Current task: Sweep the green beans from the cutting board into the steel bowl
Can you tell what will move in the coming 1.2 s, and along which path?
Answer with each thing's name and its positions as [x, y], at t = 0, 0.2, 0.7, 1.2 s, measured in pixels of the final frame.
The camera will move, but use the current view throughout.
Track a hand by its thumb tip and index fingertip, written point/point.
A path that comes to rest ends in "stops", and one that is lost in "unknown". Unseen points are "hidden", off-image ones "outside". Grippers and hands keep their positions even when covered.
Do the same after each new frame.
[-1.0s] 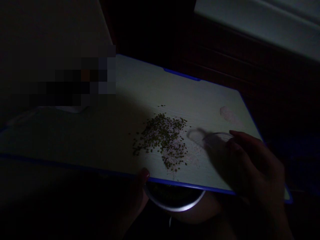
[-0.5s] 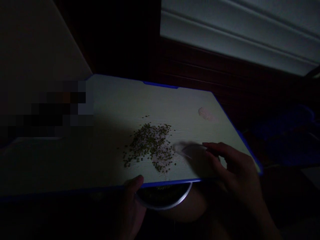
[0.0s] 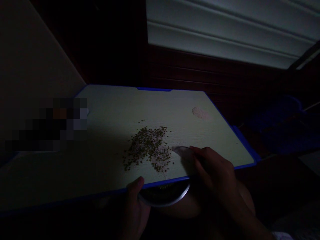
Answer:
clear plastic scraper: [183, 151] [187, 146] [181, 142] [178, 147]
right hand: [196, 158]/[189, 151] [198, 155]/[193, 147] [192, 149]/[186, 143] [191, 155]/[186, 150]

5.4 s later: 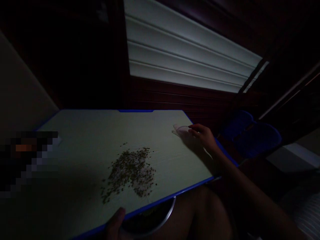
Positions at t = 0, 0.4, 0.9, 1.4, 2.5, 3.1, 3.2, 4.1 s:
clear plastic scraper: [183, 131] [171, 151] [168, 158] [164, 172] [165, 187] stops
left hand: [125, 203]/[121, 191] [123, 203]/[117, 190] [124, 205]/[120, 193] [123, 206]/[123, 196] [122, 209]/[114, 197] [126, 214]/[113, 210] [126, 214]/[114, 210] [124, 207]/[113, 206]
right hand: [188, 130]/[188, 127] [177, 146]/[174, 144] [175, 159]/[172, 151] [170, 169]/[168, 167] [170, 183]/[167, 182] stops

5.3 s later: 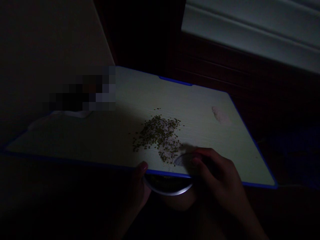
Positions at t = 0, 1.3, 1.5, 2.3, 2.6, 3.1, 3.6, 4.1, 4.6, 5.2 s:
clear plastic scraper: [186, 160] [184, 150] [189, 153] [187, 161] [186, 166] [187, 162] [186, 166] [183, 159] [185, 163] [186, 165]
right hand: [194, 161]/[189, 155] [196, 156]/[191, 149] [197, 155]/[193, 150] [196, 161]/[192, 156] [195, 163]/[192, 161] [196, 161]/[191, 157] [194, 163]/[191, 162] [195, 161]/[190, 156] [195, 163]/[190, 159] [196, 162]/[192, 161]

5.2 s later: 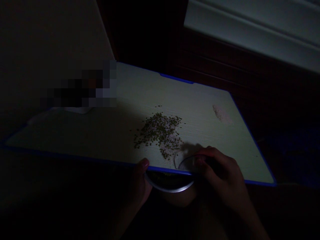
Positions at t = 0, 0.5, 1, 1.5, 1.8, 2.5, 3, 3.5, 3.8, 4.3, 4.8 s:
clear plastic scraper: [187, 163] [189, 151] [191, 155] [190, 156] [187, 161] [191, 148] [187, 143] [200, 154] [197, 158] [198, 157] [194, 161]
right hand: [198, 160]/[194, 158] [199, 154]/[195, 147] [200, 155]/[196, 150] [200, 157]/[196, 151] [197, 160]/[192, 156] [200, 153]/[198, 147] [195, 145]/[190, 140] [211, 154]/[209, 152] [208, 159]/[205, 155] [207, 159]/[204, 155] [205, 162]/[202, 157]

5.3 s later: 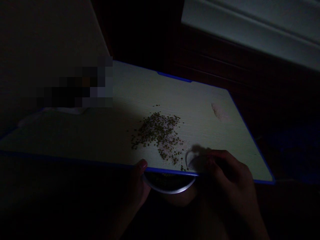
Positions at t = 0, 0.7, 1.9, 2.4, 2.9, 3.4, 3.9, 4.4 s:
clear plastic scraper: [198, 162] [194, 164] [192, 162] [190, 166] [193, 159] [191, 166] [198, 153] [192, 160]
right hand: [208, 163]/[204, 159] [205, 164]/[202, 159] [205, 163]/[201, 158] [201, 166]/[196, 163] [203, 162]/[201, 156] [202, 166]/[199, 163] [208, 158]/[206, 152] [204, 162]/[200, 157]

